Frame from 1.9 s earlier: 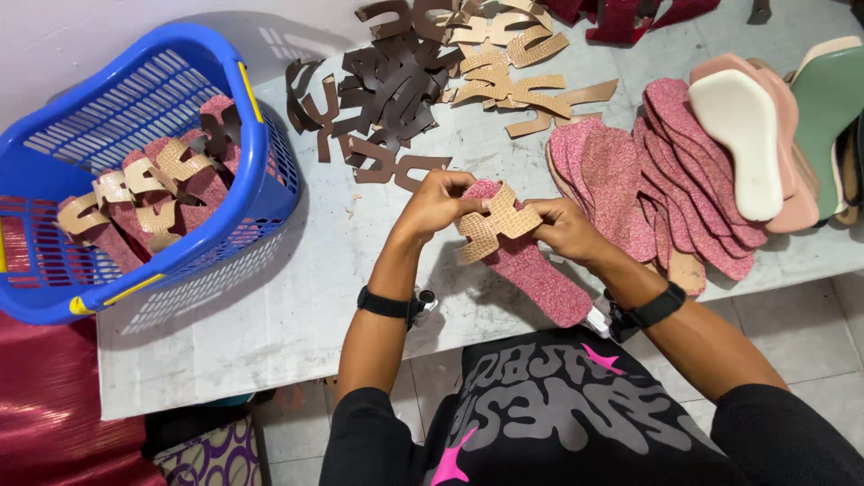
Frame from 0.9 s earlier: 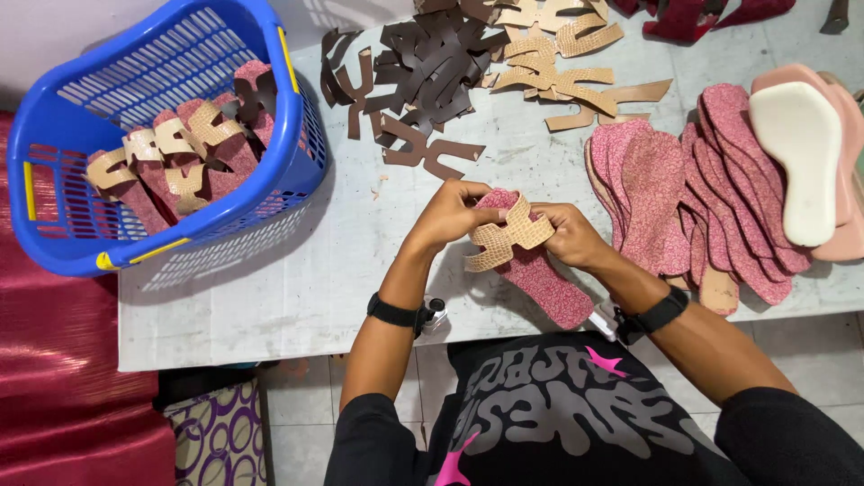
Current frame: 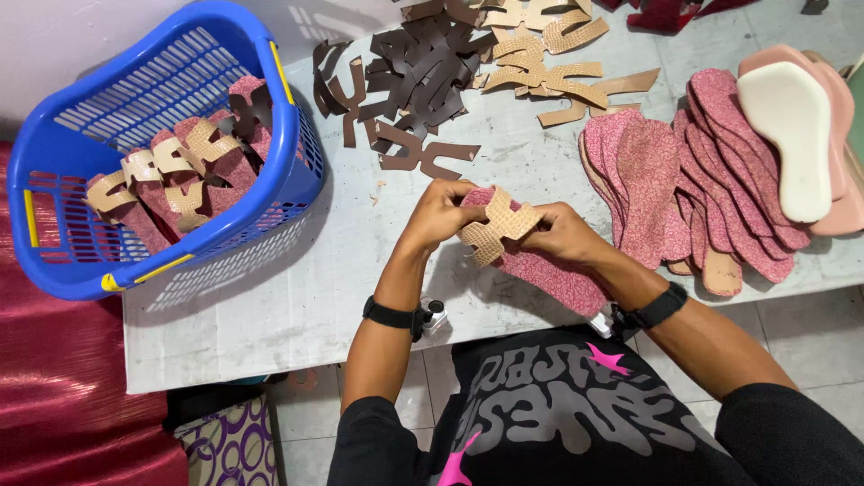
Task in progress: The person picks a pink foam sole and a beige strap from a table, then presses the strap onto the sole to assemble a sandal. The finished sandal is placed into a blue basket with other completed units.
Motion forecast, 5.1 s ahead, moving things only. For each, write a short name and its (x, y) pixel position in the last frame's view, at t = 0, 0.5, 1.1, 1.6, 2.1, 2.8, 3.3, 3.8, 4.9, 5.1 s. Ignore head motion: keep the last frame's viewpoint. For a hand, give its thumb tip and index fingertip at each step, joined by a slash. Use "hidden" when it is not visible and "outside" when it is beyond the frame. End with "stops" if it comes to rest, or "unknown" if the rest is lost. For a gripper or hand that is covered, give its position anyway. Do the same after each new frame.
pink patterned foam sole: (535, 259) (541, 248) (559, 242) (565, 235) (562, 235) (555, 241) (553, 238) (549, 234) (544, 199) (526, 165)
beige textured H-shaped strap: (498, 225) (497, 223) (509, 230) (515, 225) (510, 229) (499, 230) (498, 232) (496, 234) (499, 213) (480, 196)
left hand: (487, 214)/(493, 203) (485, 212)/(490, 203) (491, 227)/(497, 211) (496, 223)/(502, 213) (485, 218)/(491, 215) (477, 214)/(485, 207) (476, 220)/(481, 214) (478, 226)/(481, 212) (484, 217)/(497, 202) (470, 205)/(477, 190)
right hand: (514, 239)/(506, 233) (523, 232)/(511, 222) (537, 233)/(527, 219) (538, 222)/(534, 215) (538, 216)/(530, 209) (538, 229)/(535, 226) (536, 221)/(532, 216) (532, 217)/(528, 211) (529, 191)/(525, 170) (525, 165)/(531, 139)

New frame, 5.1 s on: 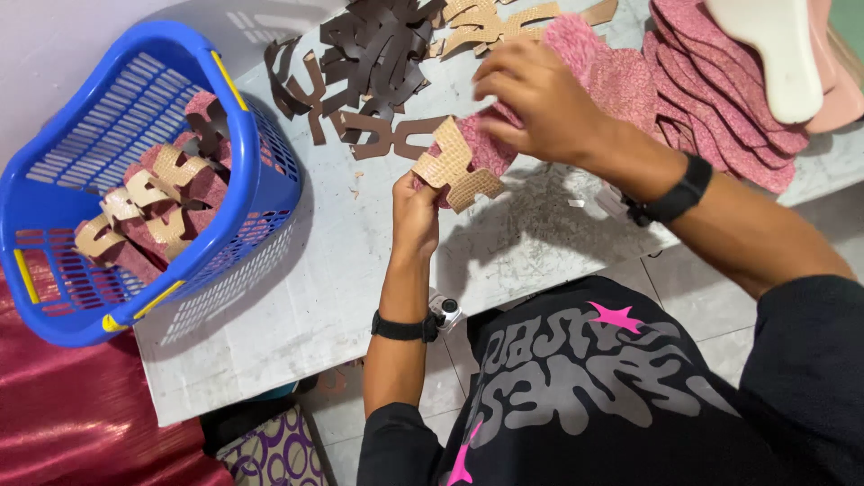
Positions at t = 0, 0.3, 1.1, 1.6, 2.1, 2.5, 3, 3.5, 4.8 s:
pink patterned foam sole: (497, 128) (486, 101) (493, 122) (512, 133) (518, 140) (519, 145) (514, 146) (511, 148) (454, 99)
beige textured H-shaped strap: (455, 169) (439, 159) (446, 164) (458, 174) (457, 180) (456, 187) (455, 188) (453, 190) (423, 190)
left hand: (446, 180)/(451, 163) (418, 168)/(425, 146) (430, 170)/(443, 154) (439, 175)/(451, 161) (443, 184)/(454, 174) (442, 187)/(455, 182) (442, 192)/(455, 179) (437, 194)/(450, 182) (411, 190)/(413, 169)
right hand: (486, 128)/(486, 99) (503, 177)/(487, 142) (492, 179)/(482, 155) (498, 174)/(488, 161) (499, 180)/(491, 169) (494, 189)/(492, 181) (492, 192)/(485, 179) (492, 195)/(481, 178) (518, 170)/(515, 171)

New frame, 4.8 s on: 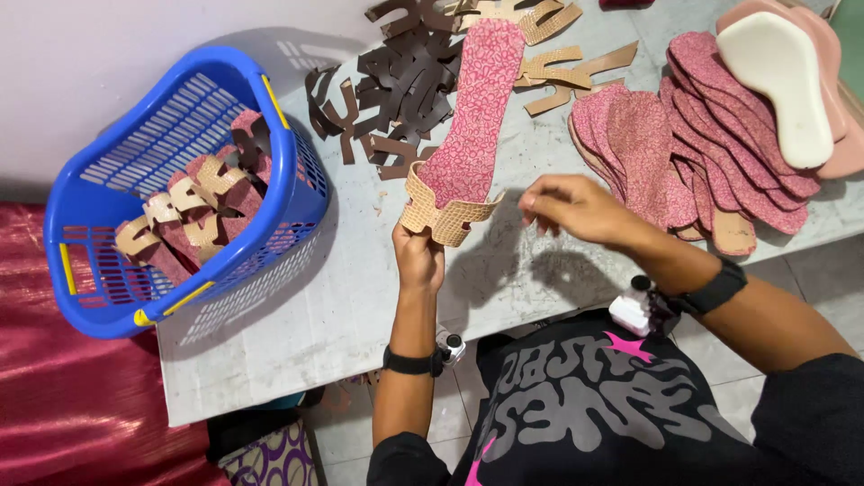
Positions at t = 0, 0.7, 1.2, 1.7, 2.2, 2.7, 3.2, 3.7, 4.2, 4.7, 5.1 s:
pink patterned foam sole: (473, 135) (511, 146) (512, 155) (518, 159) (493, 201) (493, 203) (491, 205) (498, 201) (495, 206) (492, 207) (493, 213)
beige textured H-shaped strap: (439, 216) (466, 225) (480, 233) (505, 237) (521, 276) (525, 275) (520, 274) (526, 275) (523, 278) (521, 279) (522, 286)
left hand: (428, 216)/(431, 196) (462, 226)/(461, 203) (476, 232)/(472, 203) (473, 266)/(487, 213) (503, 251)/(509, 229) (507, 253)/(510, 229) (504, 248)/(504, 228) (514, 250)/(517, 244) (511, 253)/(515, 247) (510, 255)/(513, 245) (509, 256)/(515, 254)
right hand: (529, 203)/(526, 203) (506, 210)/(497, 211) (515, 212)/(507, 208) (531, 213)/(523, 212) (531, 243)/(524, 239) (528, 240)/(520, 243) (524, 240)/(517, 241) (531, 241)/(521, 241) (527, 245)/(519, 247) (521, 248)/(518, 249) (521, 257)/(515, 250)

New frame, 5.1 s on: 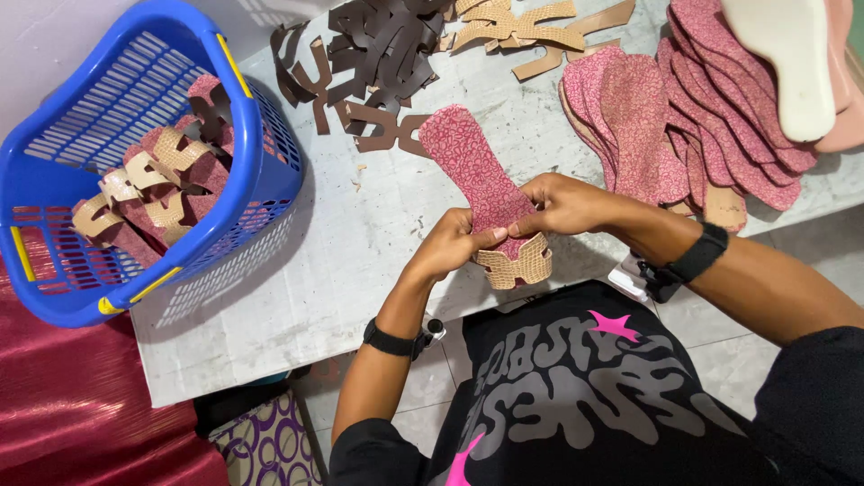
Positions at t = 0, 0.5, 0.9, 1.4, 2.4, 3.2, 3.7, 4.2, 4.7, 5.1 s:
pink patterned foam sole: (485, 186) (473, 184) (469, 184) (461, 185) (375, 198) (333, 206) (316, 207) (322, 210) (324, 210) (339, 206)
beige textured H-shaped strap: (516, 265) (511, 261) (504, 263) (494, 259) (398, 268) (362, 273) (360, 257) (381, 231) (389, 228) (405, 222)
left hand: (502, 232)/(508, 230) (495, 230)/(501, 226) (489, 229)/(494, 222) (474, 219)/(482, 222) (386, 233)/(398, 233) (347, 241)/(361, 238) (334, 233)/(348, 229) (344, 223)/(355, 214) (342, 223)/(356, 217) (361, 217)/(376, 210)
right hand: (515, 234)/(508, 226) (511, 223)/(511, 224) (502, 218)/(505, 223) (489, 215)/(485, 222) (390, 239)/(386, 229) (351, 243)/(347, 237) (383, 217)/(377, 215) (396, 232)/(397, 218) (403, 213)/(402, 215) (418, 207)/(417, 210)

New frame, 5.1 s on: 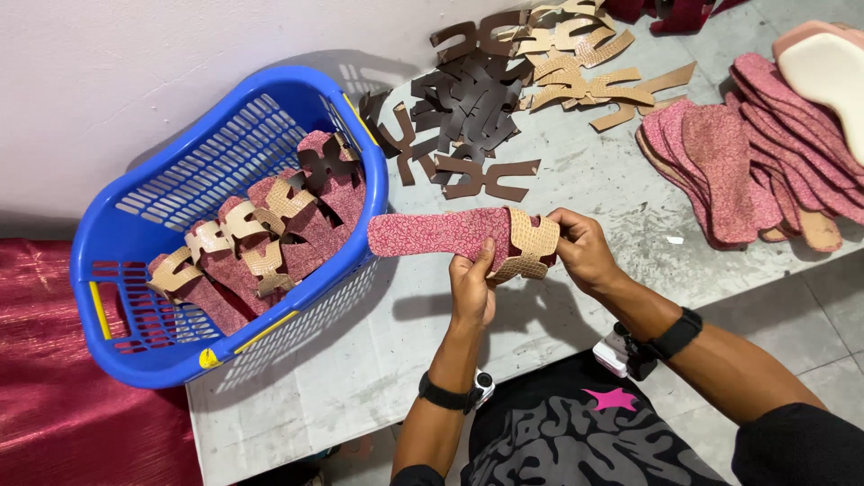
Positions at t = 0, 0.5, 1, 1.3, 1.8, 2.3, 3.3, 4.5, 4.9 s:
pink patterned foam sole: (459, 235) (480, 227) (504, 219) (511, 216) (519, 215) (523, 207) (524, 198) stops
beige textured H-shaped strap: (529, 246) (550, 232) (577, 218) (584, 214) (592, 210) (591, 202) (590, 192) stops
left hand: (488, 242)/(499, 236) (509, 228)/(516, 220) (536, 217)/(539, 210) (546, 210)/(549, 205) (555, 207)/(554, 201) (553, 200)/(557, 195) (554, 193)/(555, 188) (558, 182)/(563, 178) (558, 185)/(565, 185)
right hand: (540, 231)/(537, 235) (560, 219)/(556, 222) (586, 211)/(575, 205) (590, 207)/(588, 206) (598, 198)/(591, 205) (597, 188)/(589, 191) (597, 178)/(589, 178) stops

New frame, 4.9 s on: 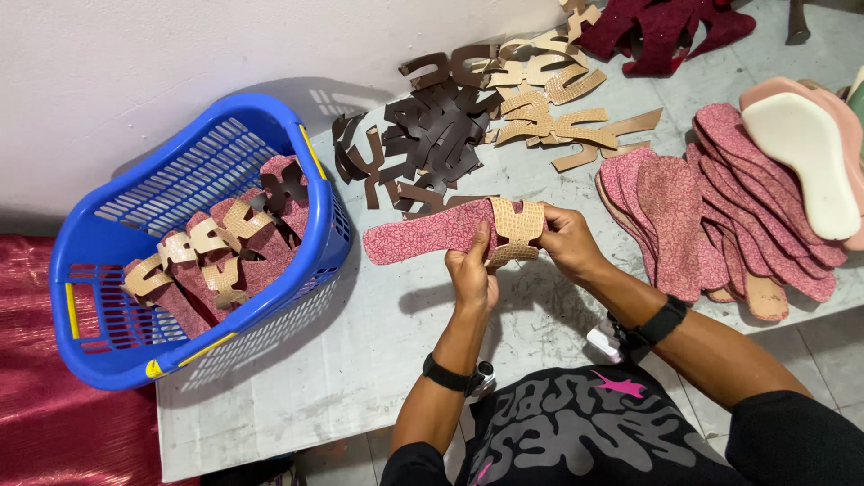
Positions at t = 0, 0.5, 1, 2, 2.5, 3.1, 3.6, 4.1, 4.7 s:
pink patterned foam sole: (451, 229) (452, 232) (452, 229) (451, 228) (449, 229) (440, 228) (431, 233) (403, 243) (352, 250)
beige textured H-shaped strap: (516, 229) (518, 232) (518, 231) (519, 229) (515, 227) (512, 224) (502, 226) (468, 238) (409, 244)
left hand: (481, 227)/(489, 226) (483, 228)/(489, 223) (479, 226)/(485, 219) (481, 225)/(488, 219) (478, 225)/(485, 219) (472, 224)/(478, 217) (462, 228)/(459, 219) (426, 240)/(429, 233) (367, 249)/(371, 243)
right hand: (524, 225)/(516, 216) (531, 220)/(533, 219) (537, 212)/(531, 215) (519, 228)/(513, 215) (516, 224)/(509, 210) (522, 213)/(521, 210) (503, 221)/(495, 206) (475, 231)/(465, 220) (416, 234)/(406, 224)

